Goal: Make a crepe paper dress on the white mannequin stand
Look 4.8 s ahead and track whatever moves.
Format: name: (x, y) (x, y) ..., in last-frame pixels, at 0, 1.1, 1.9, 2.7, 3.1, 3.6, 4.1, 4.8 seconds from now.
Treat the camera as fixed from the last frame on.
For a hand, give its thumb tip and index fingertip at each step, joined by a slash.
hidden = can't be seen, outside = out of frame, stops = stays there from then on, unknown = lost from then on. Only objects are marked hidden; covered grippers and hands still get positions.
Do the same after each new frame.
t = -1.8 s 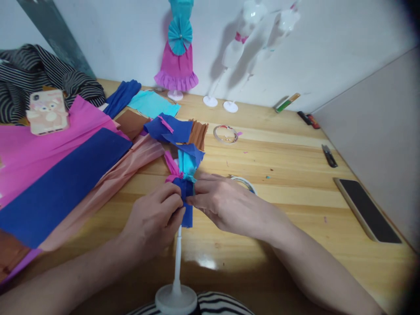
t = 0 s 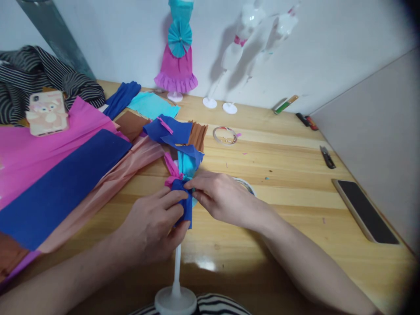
left hand: (184, 216)/(179, 224) (181, 202)/(176, 210) (178, 201)/(174, 213) (175, 193)/(163, 208) (174, 212)/(174, 222) (172, 212)/(172, 221) (174, 196)/(167, 211) (173, 228)/(165, 220)
right hand: (197, 192)/(185, 192) (189, 173)/(190, 178) (189, 177)/(188, 184) (194, 184)/(185, 190) (196, 193)/(187, 202) (198, 196)/(188, 198) (197, 194)/(184, 194) (185, 202)/(182, 209)

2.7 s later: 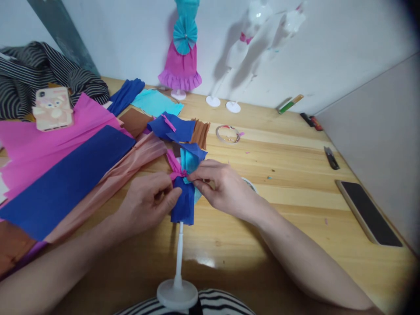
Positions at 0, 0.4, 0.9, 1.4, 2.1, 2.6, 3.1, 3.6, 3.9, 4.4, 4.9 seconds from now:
left hand: (178, 189)/(166, 203) (177, 207)/(176, 218) (174, 207)/(175, 217) (177, 192)/(170, 206) (175, 224)/(167, 215) (173, 216)/(171, 214) (170, 214)/(171, 221) (163, 224)/(171, 230) unknown
right hand: (197, 181)/(188, 186) (199, 190)/(189, 199) (201, 192)/(191, 194) (199, 190)/(187, 190) (188, 198)/(184, 205) (195, 224)/(200, 218) (198, 220)/(195, 224) (197, 223)/(196, 228) (205, 208)/(204, 217) (201, 195)/(193, 197) (201, 197)/(185, 192)

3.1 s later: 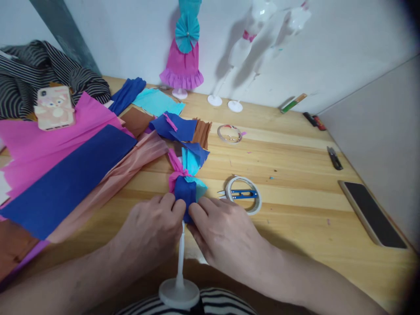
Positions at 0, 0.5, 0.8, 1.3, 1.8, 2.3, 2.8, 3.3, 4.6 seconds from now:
left hand: (172, 214)/(173, 221) (165, 223)/(172, 230) unknown
right hand: (200, 220)/(197, 224) (198, 223)/(198, 228) (207, 208)/(206, 217) (203, 195)/(195, 197) (202, 197)/(186, 192) (203, 206)/(191, 207) (209, 182)/(196, 181) (203, 203)/(191, 205) (201, 188)/(183, 184)

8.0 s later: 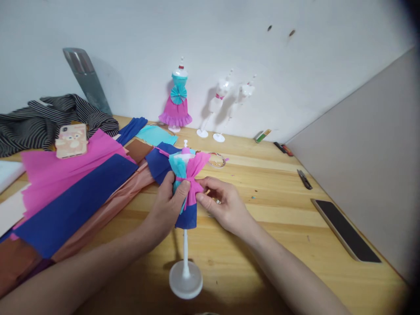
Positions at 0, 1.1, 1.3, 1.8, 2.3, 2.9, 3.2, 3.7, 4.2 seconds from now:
white mannequin stand with pink, turquoise and navy paper dress: (187, 201) (189, 203) (189, 203) (190, 202) (184, 203) (182, 191) (183, 191) (181, 200) (177, 213)
left hand: (189, 179)/(190, 178) (196, 189)/(194, 184) (197, 189)/(195, 185) (200, 192)/(198, 184) (194, 190)/(191, 198) (185, 174)/(189, 182) (185, 172)/(191, 179) (193, 186)/(190, 194) (182, 198)/(186, 200)
right hand: (195, 192)/(192, 190) (191, 198)/(193, 191) (193, 197)/(192, 183) (194, 189)/(196, 197) (189, 197)/(190, 198) (199, 189)/(196, 186) (199, 191)/(197, 187) (214, 184)/(211, 184) (232, 214)/(229, 214)

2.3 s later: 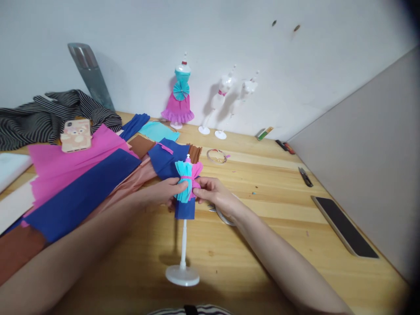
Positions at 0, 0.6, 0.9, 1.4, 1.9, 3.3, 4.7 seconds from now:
white mannequin stand with pink, turquoise and navy paper dress: (186, 196) (184, 185) (185, 184) (183, 193) (179, 205) (178, 205) (176, 215)
white tape roll: (227, 214) (227, 214) (227, 214) (227, 214) (230, 211) (223, 179) (223, 180)
blue thread snips: (215, 209) (215, 209) (215, 209) (215, 209) (223, 210) (224, 184) (194, 196)
left hand: (196, 183)/(193, 191) (187, 168)/(191, 176) (187, 166)/(193, 173) (194, 180)/(191, 188) (184, 190)/(188, 193) (181, 188)/(187, 191) (184, 197)/(185, 207)
right hand: (191, 189)/(192, 192) (200, 182)/(198, 180) (201, 184)/(199, 181) (215, 178)/(212, 178) (232, 207)/(230, 208) (224, 186)/(227, 188) (183, 204)/(194, 207)

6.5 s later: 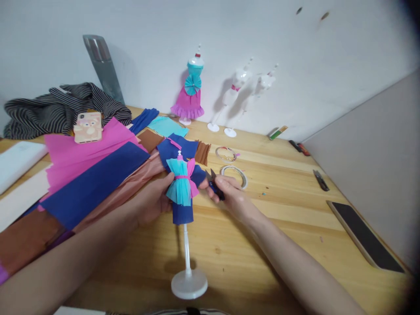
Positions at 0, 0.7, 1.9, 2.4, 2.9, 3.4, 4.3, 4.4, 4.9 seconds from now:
white mannequin stand with pink, turquoise and navy paper dress: (182, 199) (182, 197) (180, 185) (198, 173) (204, 171) (193, 168) (193, 178) (194, 179) (197, 180)
blue thread snips: (215, 186) (206, 208) (194, 217) (196, 202) (195, 199) (195, 207) (214, 200) (215, 197) (216, 193)
left hand: (181, 171)/(190, 174) (181, 171)/(192, 173) (171, 159)/(184, 157) (177, 162)/(187, 163) (197, 192)/(197, 194) (195, 192)/(197, 191) (198, 203)/(197, 208) (198, 204)/(198, 209) (200, 206)/(199, 213)
right hand: (212, 178)/(203, 189) (211, 208)/(204, 220) (192, 233)/(199, 234) (196, 202)/(195, 208) (194, 199)/(192, 204) (187, 209)/(188, 214) (220, 203)/(217, 212) (222, 200)/(218, 209) (220, 194)/(217, 207)

